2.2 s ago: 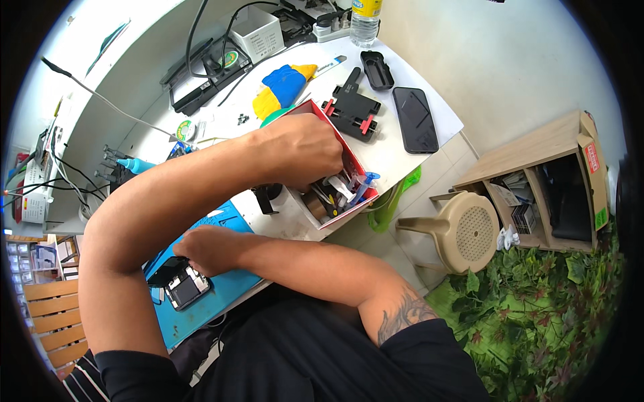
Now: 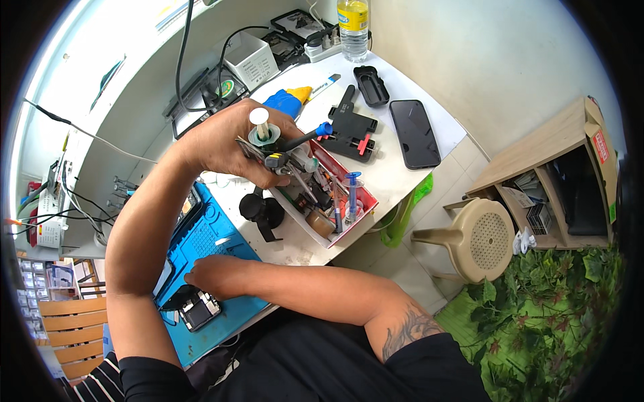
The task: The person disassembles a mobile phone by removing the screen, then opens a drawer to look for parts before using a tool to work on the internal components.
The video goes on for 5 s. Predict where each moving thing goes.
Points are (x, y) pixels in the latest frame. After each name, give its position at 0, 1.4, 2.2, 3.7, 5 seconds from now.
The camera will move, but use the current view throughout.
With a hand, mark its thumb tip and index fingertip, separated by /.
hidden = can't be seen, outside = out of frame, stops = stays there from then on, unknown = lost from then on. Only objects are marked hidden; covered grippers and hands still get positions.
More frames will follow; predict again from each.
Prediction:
opened phone's black screen: (179, 297) (185, 296) (196, 284) (202, 281) (192, 272)
bunch of flux syringe and small tools: (275, 149) (293, 197) hidden hidden hidden
left hand: (274, 179)/(296, 150) (276, 182)/(300, 157) (130, 293)/(126, 286) (159, 315)/(156, 308) (258, 339)/(249, 330)
right hand: (214, 287)/(199, 281) (213, 286)/(204, 283) (221, 276)/(213, 269) (225, 274)/(216, 267) (218, 266)/(218, 257)

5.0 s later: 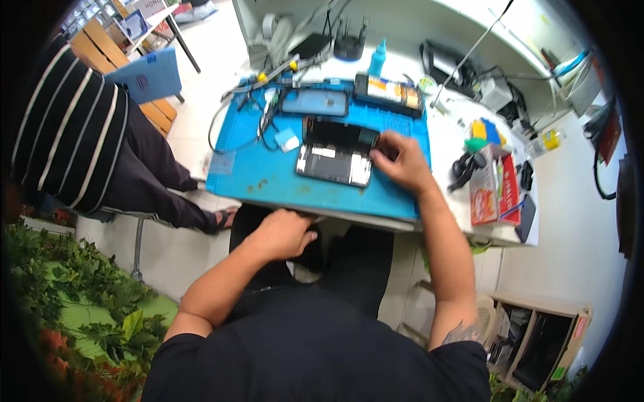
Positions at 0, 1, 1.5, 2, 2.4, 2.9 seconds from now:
opened phone's black screen: (340, 135) (339, 125) (344, 122) (347, 123) (336, 127) (343, 125)
white desk drawer: (317, 216) (299, 264) stops
white tube with red end: hidden (302, 264) (283, 217) (304, 214) stops
long white packet: hidden (305, 291) (305, 291) (305, 291) (314, 297) (347, 292)
left hand: (313, 239)/(307, 225) (281, 265)/(293, 246) (272, 231)/(269, 209) (281, 280)/(282, 259) (285, 293)/(300, 276) (290, 266)/(302, 238)
right hand: (373, 155)/(380, 150) (371, 146)/(374, 136) stops

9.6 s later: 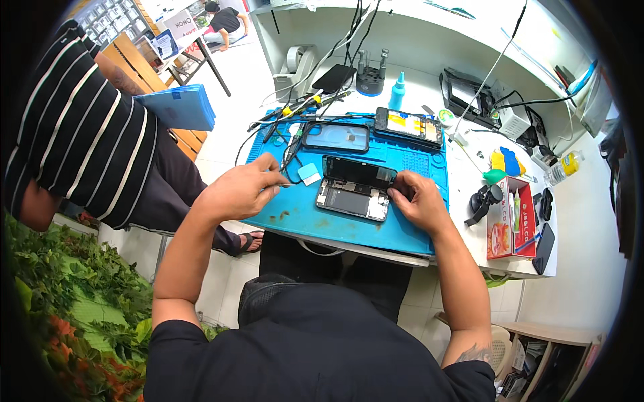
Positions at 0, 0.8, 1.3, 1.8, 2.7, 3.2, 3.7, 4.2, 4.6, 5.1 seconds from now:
opened phone's black screen: (359, 172) (361, 173) (369, 174) (378, 174) (356, 170) (362, 173) (368, 173) (361, 172) stops
silver precision screwdriver: (281, 184) (301, 155) (337, 168) (366, 171) (375, 183) (341, 180) (313, 178) stops
left hand: (278, 189)/(284, 184) (315, 179)/(310, 142) (347, 182)/(343, 138) (372, 187)/(373, 143) (376, 194)/(393, 161) (313, 171)/(318, 158) (318, 335)/(303, 342) (291, 335)/(279, 363) (298, 134)/(292, 133) (272, 102)/(269, 104)

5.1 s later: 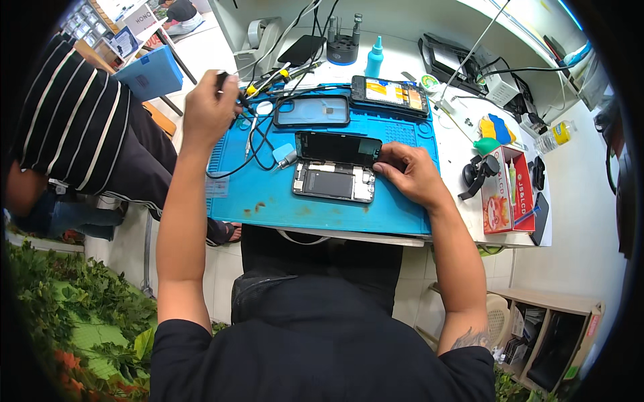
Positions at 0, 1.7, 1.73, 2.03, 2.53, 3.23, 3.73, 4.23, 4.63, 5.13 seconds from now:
opened phone's black screen: (339, 149) (347, 149) (346, 150) (344, 150) (345, 151) (347, 149) (335, 149) (336, 146) (335, 145) (326, 145)
black and green screwdriver: (222, 83) (315, 145) (315, 145) (311, 141) (313, 143) (307, 143) (298, 144) (300, 137) (296, 138) (288, 142)
left hand: (233, 80)/(230, 83) (320, 156)/(326, 119) (319, 155)/(327, 119) (321, 153)/(332, 119) (320, 152)/(337, 123) (314, 153)/(330, 116) (301, 156)/(319, 117) (299, 151)/(320, 112) (299, 151)/(317, 110) (299, 155)/(314, 112)
right hand: (376, 169)/(376, 157) (375, 169)/(373, 157) (375, 169)/(373, 156) (375, 170)/(375, 157) (375, 171)/(374, 159) (377, 169)/(377, 158) (363, 166)/(364, 152) (366, 167)/(365, 155) (365, 167)/(365, 153) (361, 166)/(359, 147)

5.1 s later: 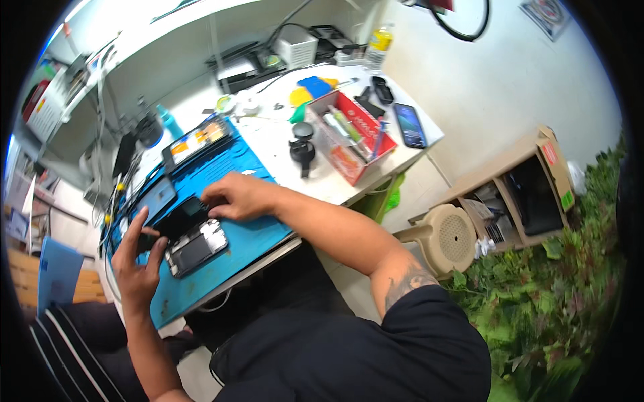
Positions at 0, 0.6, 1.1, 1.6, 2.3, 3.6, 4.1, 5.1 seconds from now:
opened phone's black screen: (181, 218) (196, 211) (193, 214) (193, 215) (203, 207) stops
black and green screwdriver: (147, 241) (151, 231) (113, 191) (134, 177) (143, 213) (168, 224) stops
left hand: (163, 244)/(146, 207) (174, 239)/(139, 202) (124, 184)/(123, 182) (158, 188)/(136, 174) (169, 222)/(123, 187) (183, 232)/(160, 203) (182, 227)/(170, 199) (177, 229)/(168, 189)
right hand: (217, 214)/(207, 201) (231, 208)/(224, 200) stops

